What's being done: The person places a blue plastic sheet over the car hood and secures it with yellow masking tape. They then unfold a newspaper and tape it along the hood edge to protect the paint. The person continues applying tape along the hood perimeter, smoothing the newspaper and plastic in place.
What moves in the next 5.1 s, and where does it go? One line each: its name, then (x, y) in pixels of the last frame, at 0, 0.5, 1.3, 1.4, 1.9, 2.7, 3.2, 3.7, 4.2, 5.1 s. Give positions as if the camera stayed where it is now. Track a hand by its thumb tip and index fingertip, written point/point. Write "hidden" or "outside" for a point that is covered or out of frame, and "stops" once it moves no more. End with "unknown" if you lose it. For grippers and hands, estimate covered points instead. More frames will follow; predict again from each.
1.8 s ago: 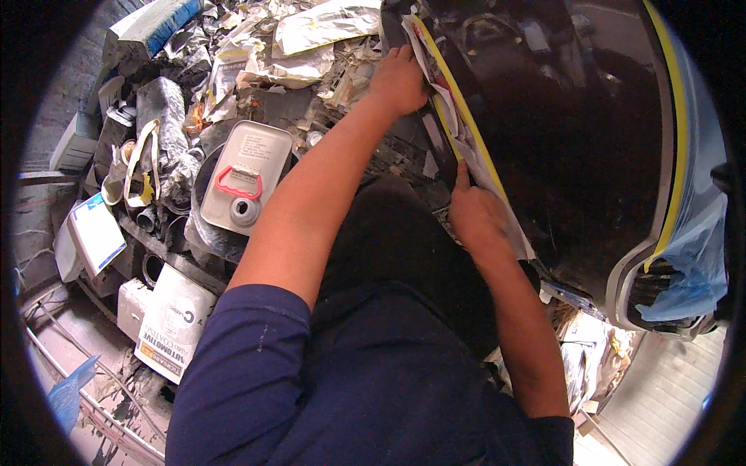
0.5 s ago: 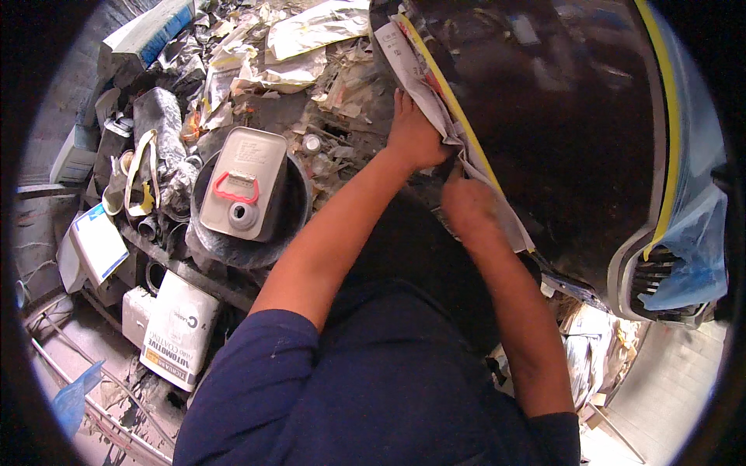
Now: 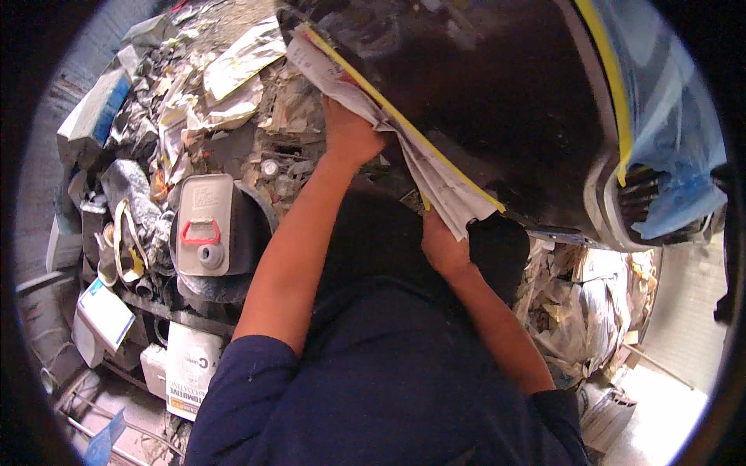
folded newspaper sheet: (396, 133) (387, 147) (388, 154) (388, 155) (368, 146) (379, 156) (372, 146) (387, 138) (376, 116) (350, 106)
yellow masking tape roll: (428, 203) hidden hidden hidden hidden hidden hidden (438, 254) (411, 228) (399, 228)
left hand: (393, 130)/(382, 84) (374, 131)/(373, 98) (442, 196)/(442, 174) (438, 194)/(441, 169) (426, 181)/(424, 159) (437, 192)/(431, 193) (461, 211)/(451, 191) (350, 116)/(345, 101) (340, 60)/(330, 46) (330, 45)/(327, 34)
right hand: (432, 214)/(433, 192) (465, 219)/(470, 221) (454, 212)/(457, 216) (455, 210)/(457, 216) (467, 214)/(470, 222) (472, 224)/(470, 226) (465, 235)/(468, 236) (424, 258)/(437, 266) (399, 229)/(414, 230) (385, 228)/(399, 229)

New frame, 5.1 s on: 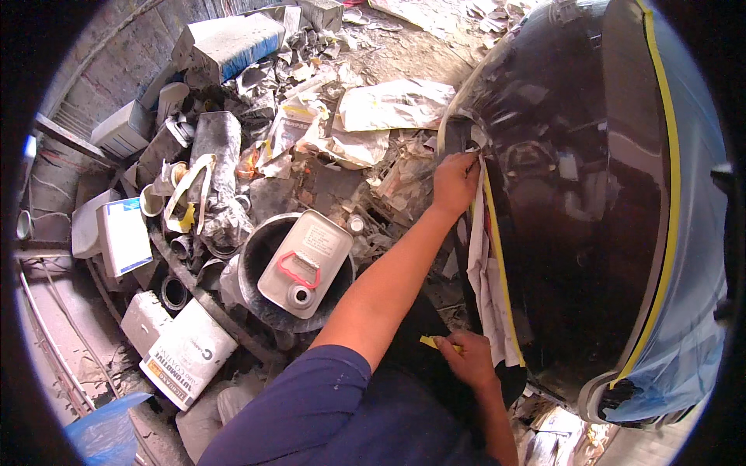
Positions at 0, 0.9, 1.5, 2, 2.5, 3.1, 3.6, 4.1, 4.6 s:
yellow masking tape roll: (448, 345) (481, 287) (472, 206) (472, 194) (483, 191) (500, 152) (500, 157) (501, 162) (490, 205)
left hand: (475, 166)/(477, 153) (477, 166)/(476, 154) (452, 162)/(462, 161) (459, 170)/(462, 170) (460, 159)/(465, 157) (466, 144)/(463, 148) (467, 145)/(464, 147) (468, 144)/(466, 146) (472, 148)/(472, 146)
right hand: (438, 341)/(446, 345) (485, 285)/(483, 289) (471, 207)/(474, 195) (466, 194)/(474, 181) (479, 195)/(481, 177) (504, 136)/(493, 131) (504, 142)/(494, 139) (508, 147)/(497, 144) (494, 209)/(488, 195)

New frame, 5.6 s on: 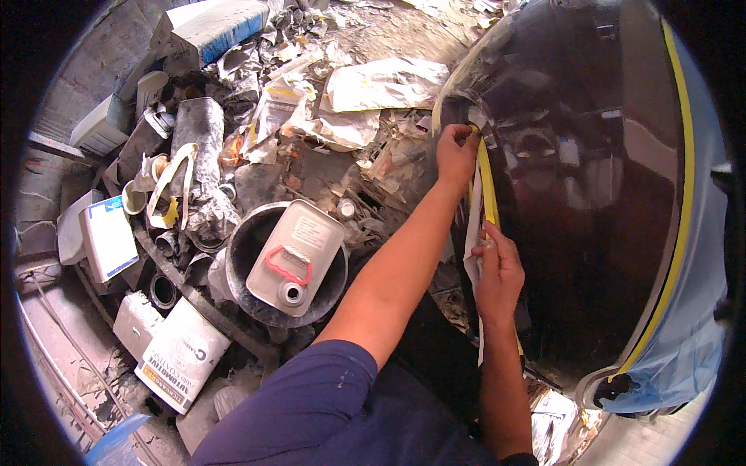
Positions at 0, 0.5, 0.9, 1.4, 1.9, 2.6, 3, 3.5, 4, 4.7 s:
folded newspaper sheet: (473, 239) (473, 239) (473, 239) (473, 239) (473, 239) (473, 239) (473, 239) (489, 263) (495, 261) (505, 260)
yellow masking tape roll: (490, 236) (487, 243) (481, 240) (465, 282) (471, 267) (459, 276) (440, 306) (482, 308) (486, 308) (490, 308)
left hand: (476, 134)/(472, 131) (472, 145)/(473, 134) (470, 139)/(464, 151) (462, 151)/(467, 161) (468, 145)/(463, 139) (466, 145)/(467, 126) (463, 141)/(462, 125) (462, 138)/(460, 123) (465, 168)/(463, 147) (478, 291)/(483, 279)
right hand: (491, 243)/(485, 223) (482, 250)/(483, 229) (468, 254)/(473, 232) (449, 297)/(455, 270) (456, 282)/(466, 257) (446, 287)/(459, 262) (428, 310)/(435, 288) (471, 312)/(482, 291) (483, 308)/(492, 291) (487, 309)/(493, 300)

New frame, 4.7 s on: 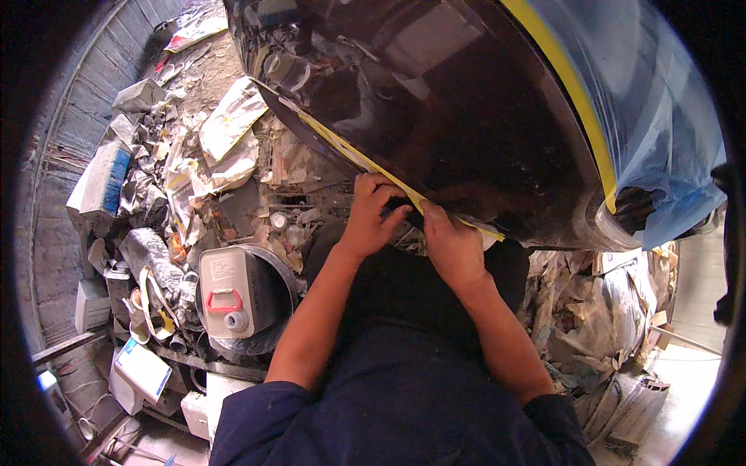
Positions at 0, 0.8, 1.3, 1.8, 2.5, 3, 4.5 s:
folded newspaper sheet: (371, 168) (388, 179) (390, 179) (350, 168) (250, 183) stops
yellow masking tape roll: (434, 216) (460, 238) (453, 239) (442, 272) (365, 190) (298, 117) (259, 86)
left hand: (408, 208)/(401, 195) (425, 206)/(399, 188) (437, 210)/(399, 184) (418, 203)/(395, 191) (341, 177)/(341, 175) (277, 102)/(282, 105) (288, 93)/(286, 96)
right hand: (432, 219)/(430, 206) (447, 232)/(458, 224) (444, 240)/(454, 230) (434, 271)/(439, 260) (358, 192)/(360, 173) (300, 122)/(298, 105) (251, 78)/(253, 75)

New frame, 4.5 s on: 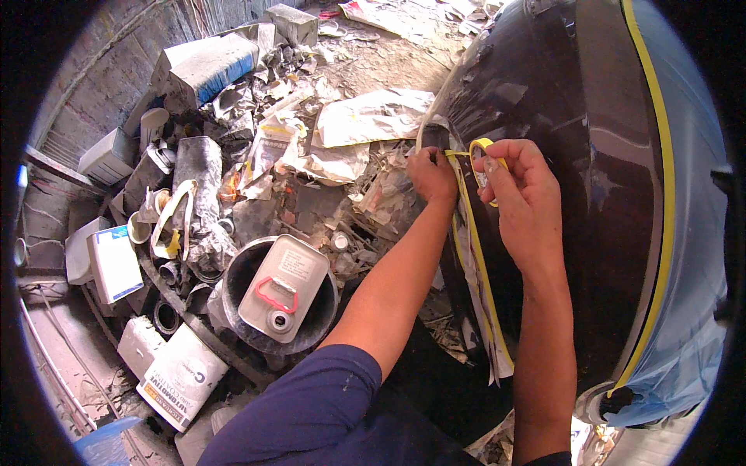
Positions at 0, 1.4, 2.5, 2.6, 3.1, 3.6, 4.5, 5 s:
yellow masking tape roll: (486, 170) (486, 180) (432, 195) (435, 192) (441, 201) (468, 229) (461, 251) (458, 272)
left hand: (438, 151)/(433, 152) (445, 163)/(448, 154) (448, 170)/(448, 156) (448, 176)/(449, 162) (452, 171)/(451, 159) (445, 163)/(450, 156) (452, 165)/(450, 154) (453, 164)/(448, 151)
right hand: (488, 160)/(487, 155) (487, 174)/(485, 166) (423, 216)/(419, 203) (422, 213)/(416, 198) (428, 222)/(422, 209) (461, 242)/(455, 235) (453, 263)/(450, 255) (452, 275)/(450, 267)

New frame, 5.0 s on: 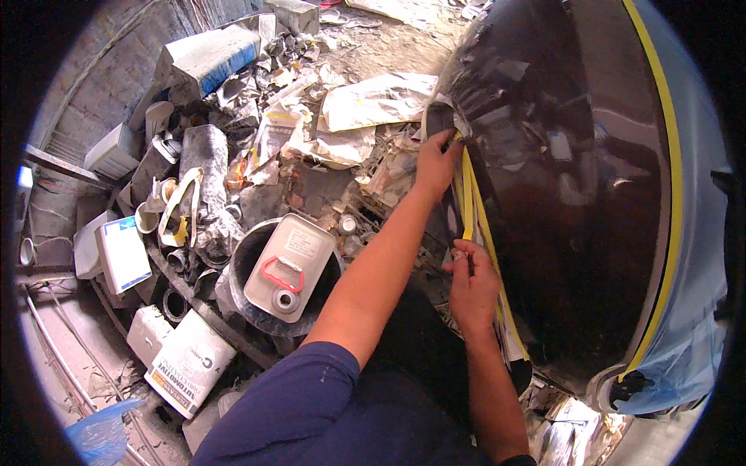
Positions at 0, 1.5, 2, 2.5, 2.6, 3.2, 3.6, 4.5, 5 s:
yellow masking tape roll: (465, 250) (426, 312) (455, 336) stops
left hand: (459, 143)/(453, 131) (452, 160)/(444, 136) (439, 138)/(439, 132) (441, 133)/(437, 132) (441, 132)/(436, 132) (441, 141)/(444, 134) (440, 148)/(443, 136) (450, 140)/(450, 128) (449, 163)/(447, 142)
right hand: (460, 254)/(457, 246) (416, 328)/(409, 319) (441, 345)/(439, 338) (435, 342)/(433, 336) stops

